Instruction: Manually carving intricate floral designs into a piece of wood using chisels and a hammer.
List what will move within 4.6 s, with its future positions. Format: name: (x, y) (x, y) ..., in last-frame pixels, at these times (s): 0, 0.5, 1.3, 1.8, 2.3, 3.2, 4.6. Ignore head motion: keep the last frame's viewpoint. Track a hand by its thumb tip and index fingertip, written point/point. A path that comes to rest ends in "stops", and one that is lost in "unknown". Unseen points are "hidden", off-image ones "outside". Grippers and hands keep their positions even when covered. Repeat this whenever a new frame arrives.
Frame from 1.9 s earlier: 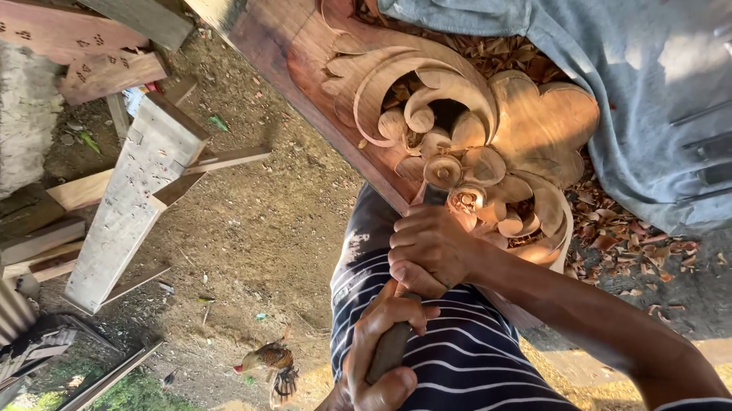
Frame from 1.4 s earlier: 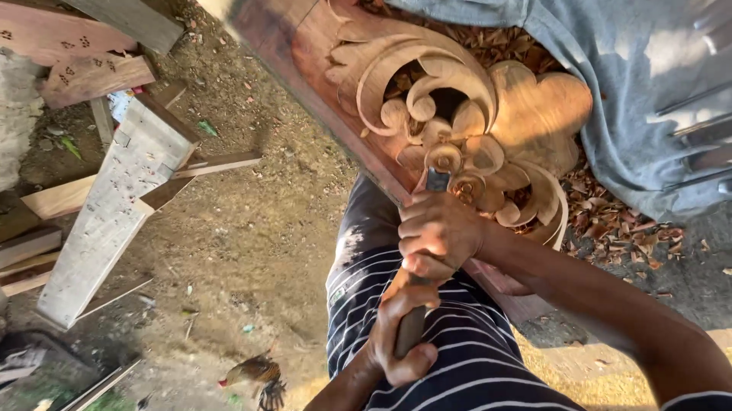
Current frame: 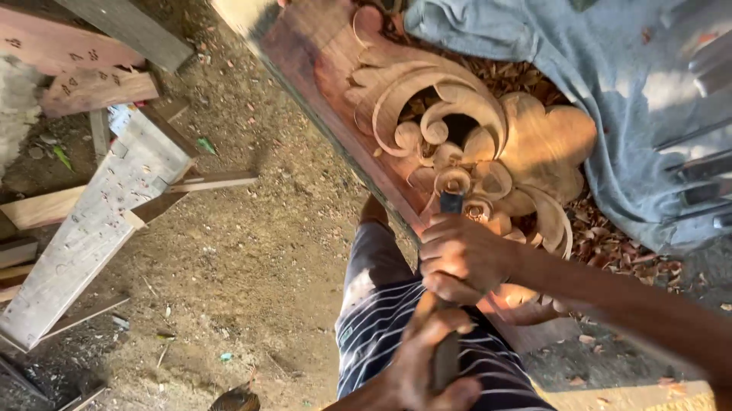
wooden-handled carving chisel: (447, 306) (430, 302) (419, 286) (373, 235) (376, 366) (415, 306) (408, 275)
left hand: (480, 381)/(466, 324) (468, 367)/(448, 301) (428, 369)/(428, 316) (329, 299)/(368, 268) outside/(388, 399) (439, 407)/(433, 333) (398, 363)/(419, 298)
right hand: (438, 284)/(449, 273) (421, 272)/(439, 269) (417, 260)/(424, 261) (396, 212)/(394, 215) (400, 331)/(400, 325) (412, 277)/(421, 276) (420, 252)/(409, 252)

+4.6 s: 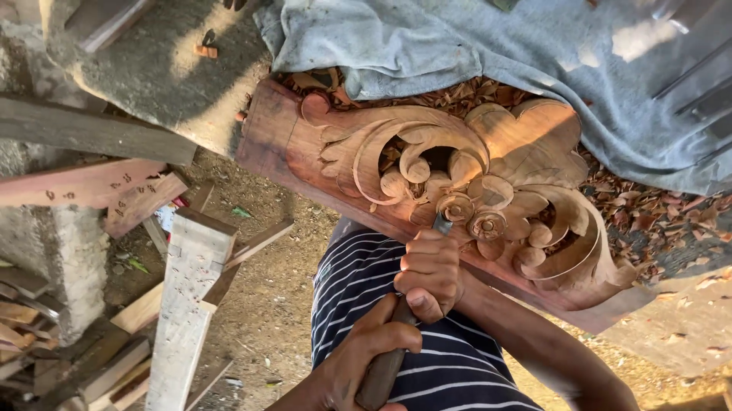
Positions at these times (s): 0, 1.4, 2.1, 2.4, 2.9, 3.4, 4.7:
wooden-handled carving chisel: (404, 316) (386, 336) (422, 339) (388, 340) (405, 332) (523, 341) (374, 342)
left hand: (409, 406)/(415, 339) outside/(401, 359) outside/(435, 364) outside/(408, 362) (412, 346)/(412, 354) outside outside/(367, 374)
right hand: (409, 291)/(406, 286) (386, 296)/(406, 298) (409, 318)/(430, 309) (387, 293)/(415, 298) (387, 314)/(412, 310) (492, 332)/(507, 314) (401, 371)/(384, 295)

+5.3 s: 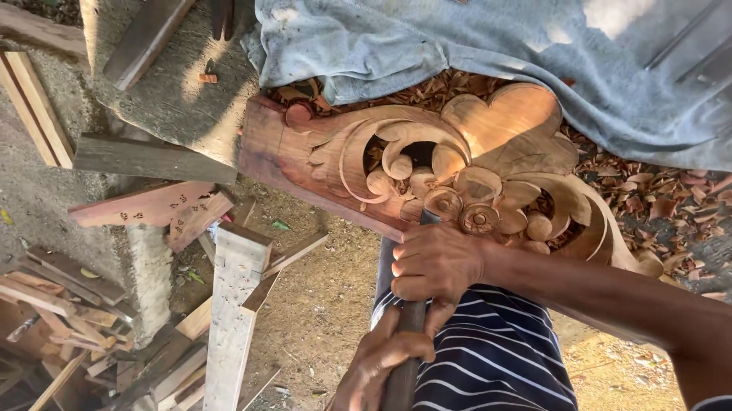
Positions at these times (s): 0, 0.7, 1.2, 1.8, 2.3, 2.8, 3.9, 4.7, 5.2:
wooden-handled carving chisel: (413, 314) (395, 302) (366, 229) (377, 299) (402, 303) (396, 292) (410, 345) (438, 176) (424, 213)
left hand: (420, 370)/(428, 356) (384, 365)/(395, 341) (296, 284)/(358, 254) (354, 369)/(357, 308) (395, 341)/(383, 303) (367, 328)/(376, 292) outside/(412, 355) (412, 205)/(457, 168) (459, 213)/(460, 176)
right hand: (424, 347)/(412, 286) (397, 322)/(409, 272) (366, 235)/(391, 211) (371, 325)/(388, 275) (410, 341)/(419, 282) (394, 328)/(413, 273) (371, 343)/(416, 313) (606, 287)/(703, 231) (389, 319)/(399, 178)

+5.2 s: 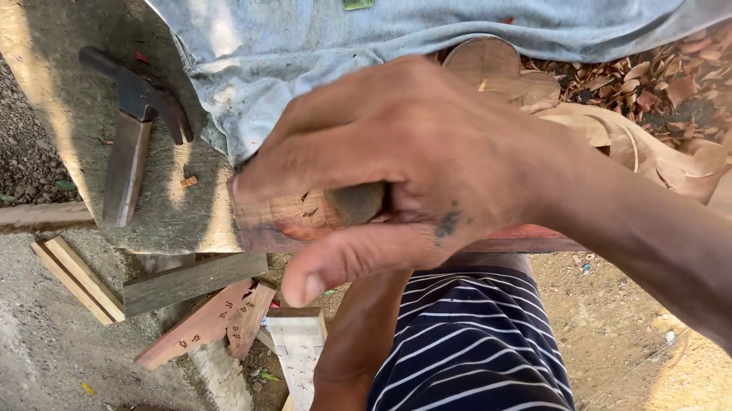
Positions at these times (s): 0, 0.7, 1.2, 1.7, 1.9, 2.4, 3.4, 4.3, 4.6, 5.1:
wooden-handled carving chisel: (364, 200) (448, 102) (567, 109) (430, 112) (430, 132) (504, 103) (466, 81) (556, 179) (489, 103) (502, 118)
left hand: (422, 186)/(412, 154) (460, 116)/(471, 116) (545, 135)/(558, 170) (451, 156)/(469, 146) (455, 165)/(453, 140) (502, 98)/(512, 130) (482, 126)/(491, 109) (560, 250)/(584, 234) (479, 126)/(498, 125) (440, 103)/(459, 64)
right hand: (308, 298)/(275, 179) (401, 35)/(434, 85) unknown

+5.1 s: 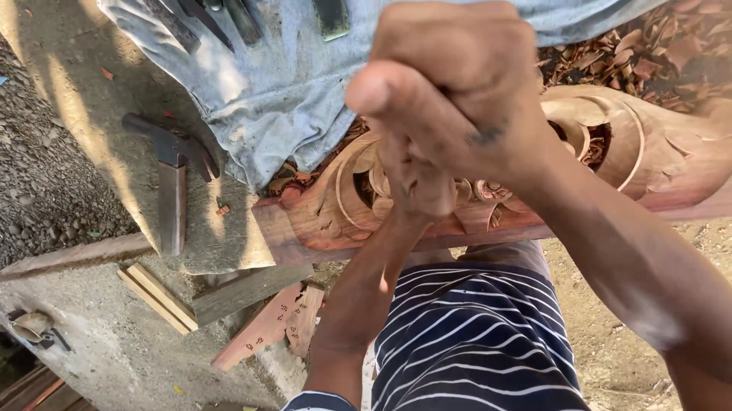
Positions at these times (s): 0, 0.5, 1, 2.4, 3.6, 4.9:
wooden-handled carving chisel: (440, 131) (366, 139) (403, 133) (431, 348) (494, 302) (376, 310)
left hand: (384, 124)/(405, 80) (326, 154)/(373, 143) (422, 151)/(418, 136) outside/(444, 368) (565, 368)/(529, 323) (365, 386)/(384, 330)
right hand: (354, 85)/(394, 106) (265, 132)/(265, 93) (306, 127)/(385, 129) (412, 347)/(440, 307) (481, 314)/(494, 288) (373, 286)/(387, 279)

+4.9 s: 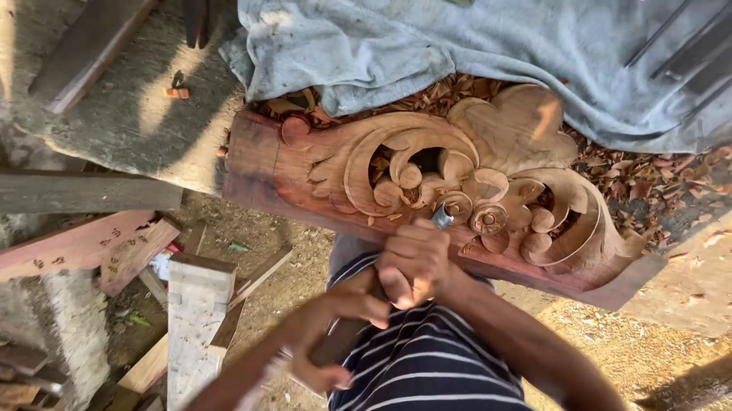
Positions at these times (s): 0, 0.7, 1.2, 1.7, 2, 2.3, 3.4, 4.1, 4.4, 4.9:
wooden-handled carving chisel: (377, 295) (401, 316) (422, 315) (405, 304) (365, 277) (384, 222) (401, 300) (378, 260) (380, 275) (391, 244)
left hand: (348, 379)/(383, 320) outside/(424, 346) (448, 393)/(443, 346) (401, 387)/(420, 334) (326, 363)/(372, 308) (329, 299)/(384, 267) (394, 400)/(409, 334) (326, 345)/(371, 298) (337, 358)/(383, 302) (326, 309)/(389, 274)
right hand: (382, 267)/(387, 265) (398, 313)/(403, 279) (435, 333)/(428, 286) (411, 330)/(417, 281) (375, 291)/(389, 256) (390, 236)/(395, 211) (408, 321)/(405, 271) (378, 285)/(396, 238) (378, 293)/(401, 248) (376, 260)/(405, 221)

